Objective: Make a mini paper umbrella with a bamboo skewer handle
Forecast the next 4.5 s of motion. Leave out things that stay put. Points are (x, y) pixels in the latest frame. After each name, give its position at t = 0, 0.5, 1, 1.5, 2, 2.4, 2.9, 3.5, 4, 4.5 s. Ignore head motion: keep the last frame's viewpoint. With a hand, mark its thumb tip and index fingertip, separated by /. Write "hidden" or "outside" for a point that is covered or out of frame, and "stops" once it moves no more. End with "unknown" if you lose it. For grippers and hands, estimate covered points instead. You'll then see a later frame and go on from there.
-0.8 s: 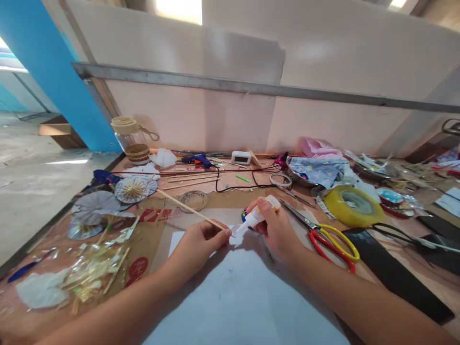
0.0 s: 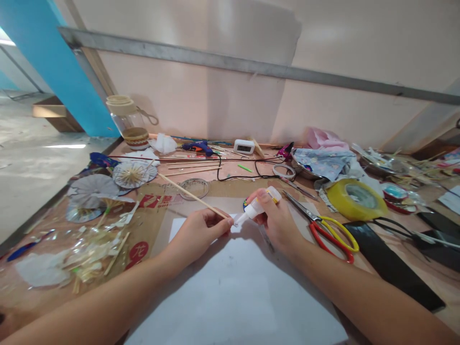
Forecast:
right hand: (259, 189)/(249, 206) (259, 190)/(251, 206) (259, 191)/(250, 206) (261, 191)/(251, 205) (259, 195)/(251, 205) (254, 199)/(249, 207) (257, 199)/(250, 206) (257, 199)/(251, 206) (257, 199)/(252, 206) (256, 203)/(251, 209)

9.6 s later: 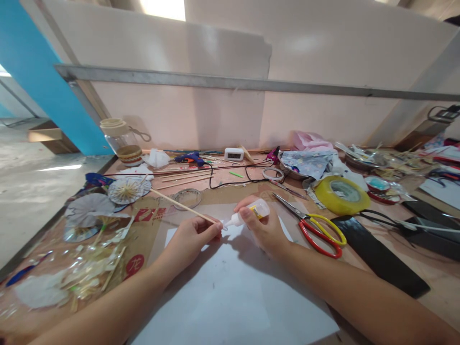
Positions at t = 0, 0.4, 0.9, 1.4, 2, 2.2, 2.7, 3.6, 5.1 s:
small white glue bottle: (249, 213) (250, 212) (250, 212) (250, 213) (250, 213) (250, 213) (248, 216) (249, 213) (253, 183)
right hand: (239, 207)/(238, 214) (240, 206)/(238, 213) (241, 206)/(239, 214) (242, 206)/(240, 215) (242, 207)/(239, 215) (241, 206)/(240, 215) (240, 210)/(238, 217) (240, 207)/(240, 213) (253, 181)/(245, 176)

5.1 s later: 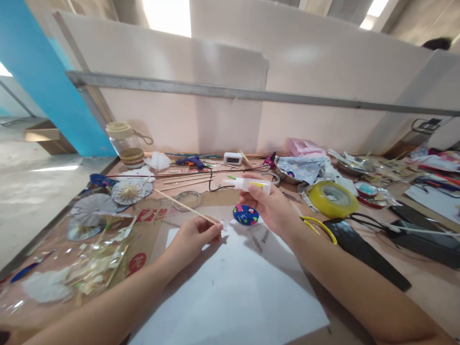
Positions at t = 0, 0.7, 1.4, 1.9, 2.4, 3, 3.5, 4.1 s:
small white glue bottle: (252, 186) (227, 167) (223, 174) stops
black smartphone: (365, 252) (365, 252) (354, 248) (358, 254) (279, 256) (285, 261) (283, 255) (282, 259)
right hand: (251, 183)/(244, 180) (220, 171)/(222, 167) (348, 257)/(352, 234) (347, 263)/(352, 232) (286, 263)/(289, 223) (297, 258)/(283, 258) (306, 251)/(297, 229) (279, 296)/(300, 251)

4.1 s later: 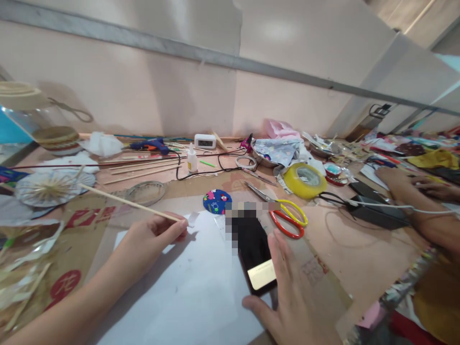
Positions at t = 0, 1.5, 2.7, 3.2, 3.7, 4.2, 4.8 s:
black smartphone: (255, 251) (302, 238) (339, 237) stops
left hand: (188, 222)/(181, 238) (189, 221)/(183, 237) (189, 223)/(186, 235) stops
right hand: (252, 290)/(274, 241) (300, 259)/(321, 218) (338, 241)/(359, 218) (253, 228)/(247, 225) (199, 215)/(200, 212) (195, 218)/(198, 220) (198, 218)/(197, 221)

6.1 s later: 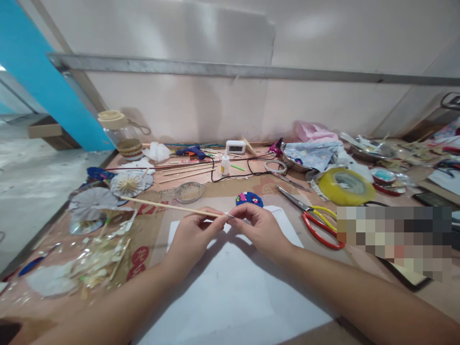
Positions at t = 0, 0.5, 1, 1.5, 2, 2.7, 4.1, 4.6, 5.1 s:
bamboo skewer with paper strip at its tip: (173, 207) (176, 207) (170, 218) (176, 209) (171, 217) (170, 218) (171, 217) (173, 215) (169, 219)

